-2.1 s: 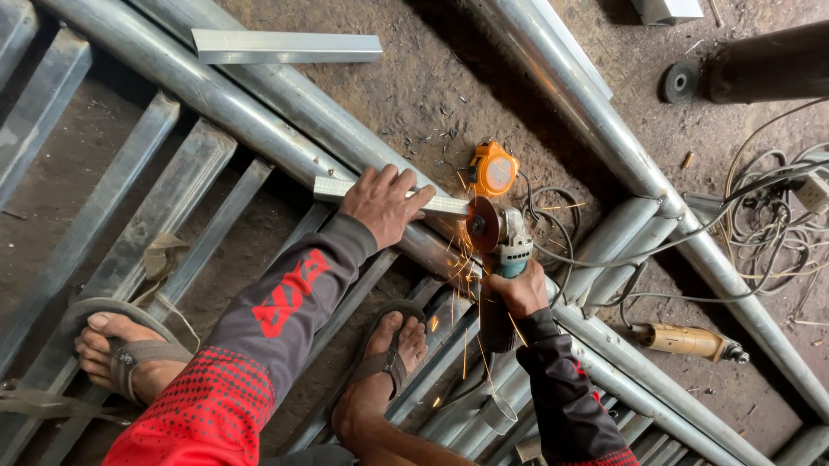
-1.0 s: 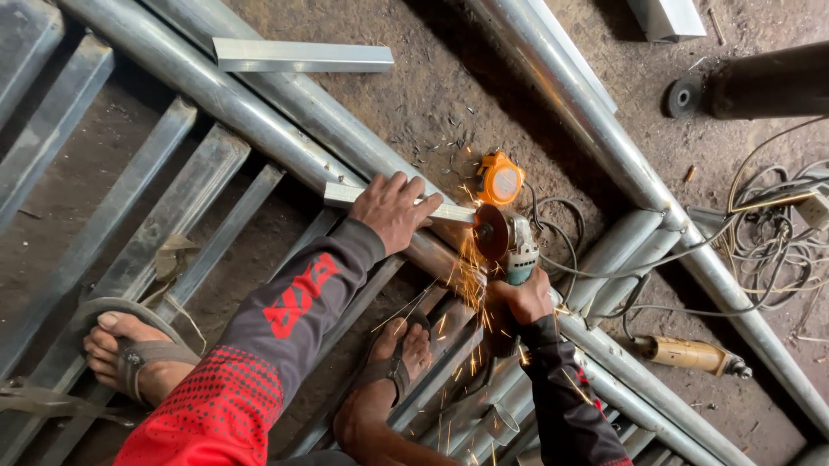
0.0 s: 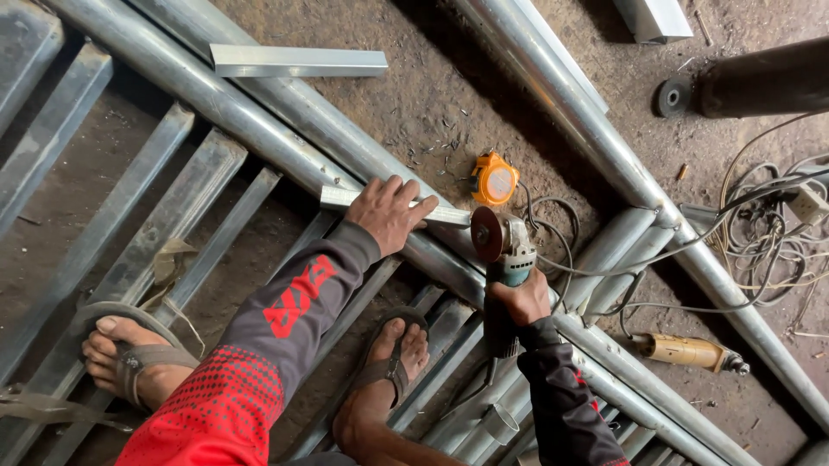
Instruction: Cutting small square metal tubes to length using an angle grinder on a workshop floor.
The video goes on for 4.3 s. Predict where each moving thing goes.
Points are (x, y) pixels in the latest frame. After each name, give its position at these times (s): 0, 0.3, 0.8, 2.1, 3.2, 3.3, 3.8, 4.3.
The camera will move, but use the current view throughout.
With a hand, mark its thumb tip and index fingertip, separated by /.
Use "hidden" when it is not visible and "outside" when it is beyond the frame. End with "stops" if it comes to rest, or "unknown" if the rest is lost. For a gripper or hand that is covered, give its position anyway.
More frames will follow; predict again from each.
teal angle grinder: (509, 271) (508, 269) (509, 266) (508, 275) (523, 303) (520, 310) (511, 285) (506, 277)
left hand: (426, 216)/(431, 196) (426, 216)/(430, 196) (425, 216)/(427, 198) (427, 220)/(429, 200) (418, 210)/(425, 188) (420, 197)/(417, 186) (430, 211)/(423, 195) (426, 206)/(422, 194)
right hand: (486, 282)/(505, 275) (480, 284)/(500, 277) (484, 280)/(503, 272) (485, 287)/(502, 278) (492, 312)/(513, 308) (491, 318)/(511, 312) (480, 292)/(503, 288) (482, 287)/(503, 280)

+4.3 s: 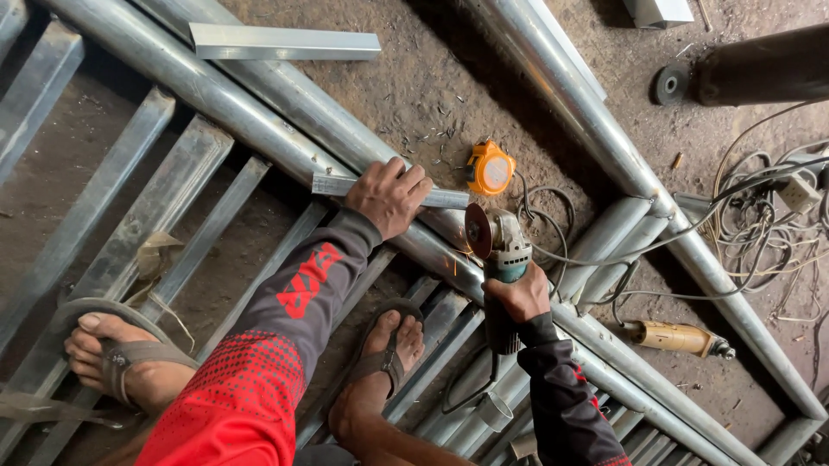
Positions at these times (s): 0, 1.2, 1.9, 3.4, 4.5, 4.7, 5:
teal angle grinder: (504, 268) (504, 269) (506, 263) (507, 259) (507, 243) (505, 235) (504, 233)
short square metal tube: (390, 192) (392, 192) (392, 191) (394, 190) (403, 230) stops
left hand: (422, 195)/(418, 183) (421, 190)/(417, 184) (416, 187)/(418, 183) (416, 192)/(419, 183) (412, 211)/(417, 193) stops
right hand: (479, 279)/(500, 271) (478, 277)/(499, 272) (479, 272)/(496, 267) (478, 265)/(499, 261) (482, 257)/(501, 251) (476, 252)/(499, 245) (474, 249)/(498, 242)

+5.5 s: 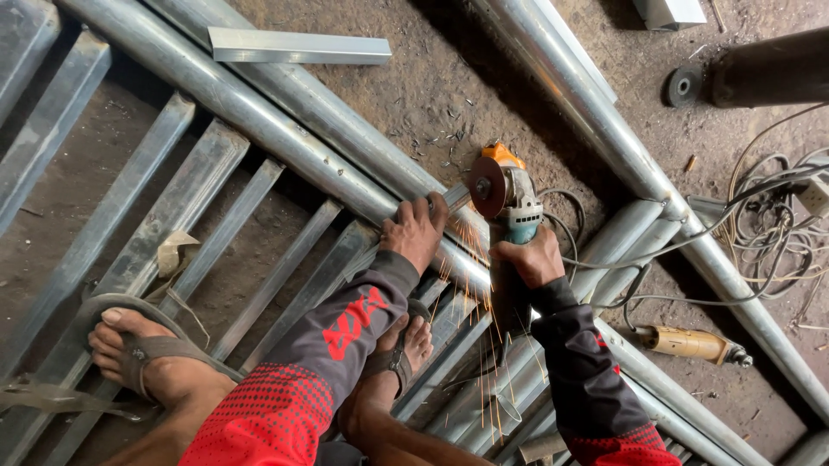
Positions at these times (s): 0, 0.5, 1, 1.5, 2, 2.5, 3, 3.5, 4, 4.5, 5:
teal angle grinder: (514, 230) (522, 231) (525, 234) (526, 234) (531, 246) (521, 250) (521, 243) (521, 253) (511, 275) (501, 268) (499, 260)
short square metal tube: (411, 230) (410, 231) (408, 234) (412, 231) (419, 245) (412, 230) (412, 231) (414, 230) (385, 180) stops
left hand: (424, 214)/(431, 191) (423, 217)/(429, 198) (414, 217)/(416, 234) (429, 214)/(434, 199) (444, 218)/(446, 208) (433, 212)/(435, 198) (433, 213)/(436, 200) (434, 214)/(437, 201) (425, 194)/(426, 179) stops
right hand: (483, 248)/(506, 240) (492, 244)/(514, 239) (494, 247)/(516, 241) (494, 247)/(521, 243) (502, 254)/(531, 235) (494, 258)/(516, 254) (497, 254)/(517, 250) (500, 262)/(519, 260) (487, 282)/(507, 276) (479, 279)/(497, 270) (477, 273)/(496, 263)

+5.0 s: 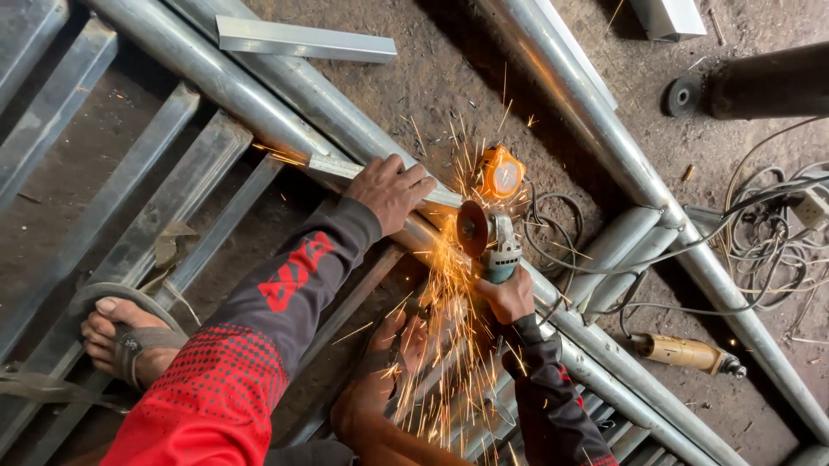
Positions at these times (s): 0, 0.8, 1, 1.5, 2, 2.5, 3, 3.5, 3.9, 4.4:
teal angle grinder: (495, 268) (493, 260) (493, 260) (497, 262) (510, 291) (495, 292) (494, 276) (498, 258) stops
short square metal tube: (385, 183) (384, 185) (383, 187) (385, 190) (390, 191) (392, 199) (388, 192) stops
right hand: (473, 280)/(492, 271) (464, 266)/(488, 263) (463, 267)/(487, 265) (477, 271)/(504, 263) (484, 293)/(502, 288) (469, 298)/(489, 293) (467, 284)/(488, 278) (473, 268)/(496, 263) (477, 264)/(498, 260) (481, 258)/(494, 260)

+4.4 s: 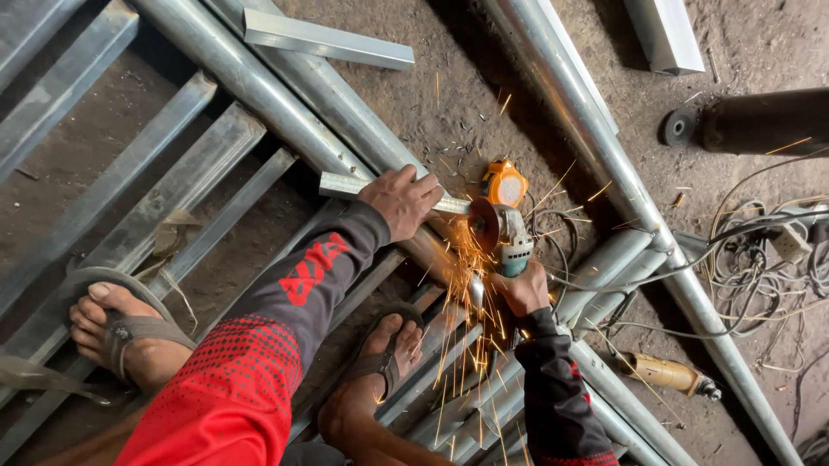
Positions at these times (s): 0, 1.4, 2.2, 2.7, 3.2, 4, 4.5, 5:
teal angle grinder: (506, 264) (502, 267) (531, 292) (520, 308) (512, 292) (581, 244) (592, 264) (598, 251)
short square metal tube: (395, 197) (395, 196) (413, 212) (413, 212) (413, 212) (413, 212) (427, 216) (444, 208)
left hand: (422, 205)/(427, 196) (423, 204)/(429, 195) (482, 341)/(466, 304) (476, 364)/(446, 339) (466, 359)/(465, 316) (214, 264)/(221, 218) (424, 229)/(442, 207) (446, 215)/(445, 197)
right hand: (485, 267)/(498, 270) (476, 275)/(497, 267) (513, 294)/(519, 290) (521, 314)/(512, 304) (496, 303)/(506, 290) (562, 274)/(591, 251) (584, 329)/(619, 292) (519, 345)/(526, 302)

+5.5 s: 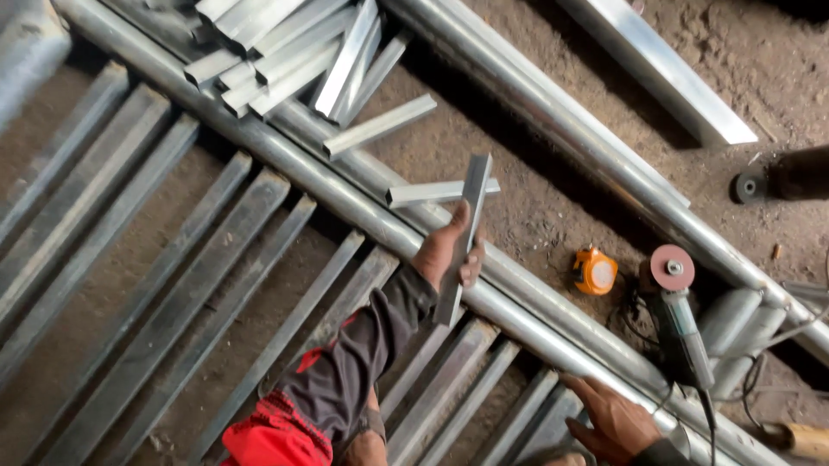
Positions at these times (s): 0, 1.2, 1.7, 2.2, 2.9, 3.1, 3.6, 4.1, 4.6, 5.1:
teal angle grinder: (679, 318) (679, 318) (674, 306) (671, 322) (654, 300) (658, 330) (604, 305) (598, 296) (598, 291) (594, 284)
short square metal tube: (462, 239) (476, 269) (460, 264) (460, 264) (460, 264) (462, 269) (470, 275) stops
left hand: (454, 205)/(478, 242) (469, 261)/(504, 279) (430, 340)/(405, 323) (641, 434)/(589, 377) (564, 358)/(555, 303) (490, 272)/(482, 258) (494, 271)/(484, 259) (500, 264)/(485, 259) (508, 274)/(486, 263) (493, 255)/(483, 272)
right hand: (576, 428)/(566, 379) outside/(657, 422) (660, 348)/(695, 322) (665, 343)/(653, 324) (651, 324)/(646, 293) (624, 348)/(636, 324) (582, 322)/(602, 309) (573, 315)/(592, 300) (575, 306)/(588, 290) (579, 301)/(588, 282)

